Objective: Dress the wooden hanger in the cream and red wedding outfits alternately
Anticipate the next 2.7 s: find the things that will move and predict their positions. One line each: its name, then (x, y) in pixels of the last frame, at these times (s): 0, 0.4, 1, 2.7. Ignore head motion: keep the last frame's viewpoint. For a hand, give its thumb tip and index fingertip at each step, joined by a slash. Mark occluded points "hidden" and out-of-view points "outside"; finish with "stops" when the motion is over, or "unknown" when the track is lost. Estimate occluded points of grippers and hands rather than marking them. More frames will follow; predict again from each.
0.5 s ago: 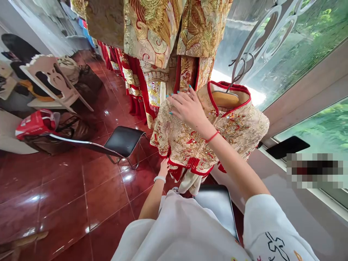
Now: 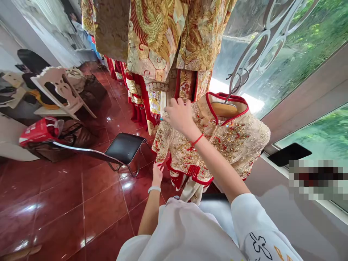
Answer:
left hand: (160, 163)/(159, 162) (151, 165)/(148, 165) (177, 155)/(177, 154) (197, 145)/(184, 129)
right hand: (162, 112)/(164, 109) (186, 120)/(182, 116) (219, 125)/(217, 126) (218, 156)/(235, 150)

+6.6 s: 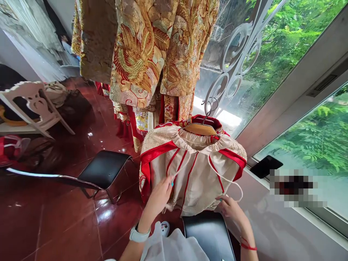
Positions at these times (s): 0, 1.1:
left hand: (175, 180)/(180, 174) (180, 160)/(182, 156)
right hand: (216, 196)/(212, 197) (208, 181)/(211, 182)

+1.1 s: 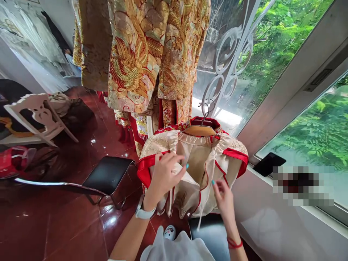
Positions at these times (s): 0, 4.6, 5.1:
cream skirt with red trim: (193, 170) (232, 256) (232, 256)
red embroidered jacket: (206, 121) (194, 157) (190, 156)
left hand: (180, 163)/(182, 159) (193, 170)/(193, 164) (192, 171)/(193, 175)

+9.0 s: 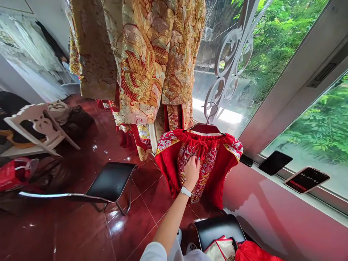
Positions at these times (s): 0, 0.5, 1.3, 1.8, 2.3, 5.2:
red embroidered skirt: (198, 163) (194, 166) (201, 165) (214, 173) (212, 176) hidden
left hand: (197, 161)/(198, 160) (184, 227)/(186, 230) (198, 162)/(199, 153) (201, 143)/(203, 144) (201, 156)/(202, 155) unknown

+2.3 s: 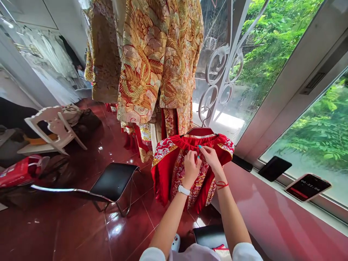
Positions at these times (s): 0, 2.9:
right hand: (199, 146)/(198, 151) (204, 169)/(199, 166)

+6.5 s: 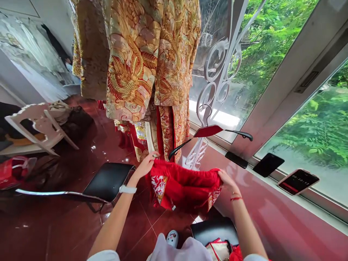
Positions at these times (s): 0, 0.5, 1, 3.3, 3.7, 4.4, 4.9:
red embroidered skirt: (185, 186) (192, 210) (192, 211) (188, 176) (193, 170) (194, 182) (202, 176)
dark red hanger with black arms: (208, 131) (208, 131) (208, 131) (208, 131) (206, 135) (200, 133) (200, 133)
left hand: (153, 162)/(162, 157) (162, 213)/(164, 202) (153, 213)/(157, 195) (149, 148)/(157, 138) (153, 141)/(162, 133) (176, 135)/(180, 133) (174, 135)/(180, 131)
right hand: (215, 171)/(214, 172) (214, 190)/(209, 189) (224, 197)/(217, 191) (224, 147)/(225, 136) (233, 151)/(235, 139) (232, 159)/(233, 150) (248, 158)/(239, 154)

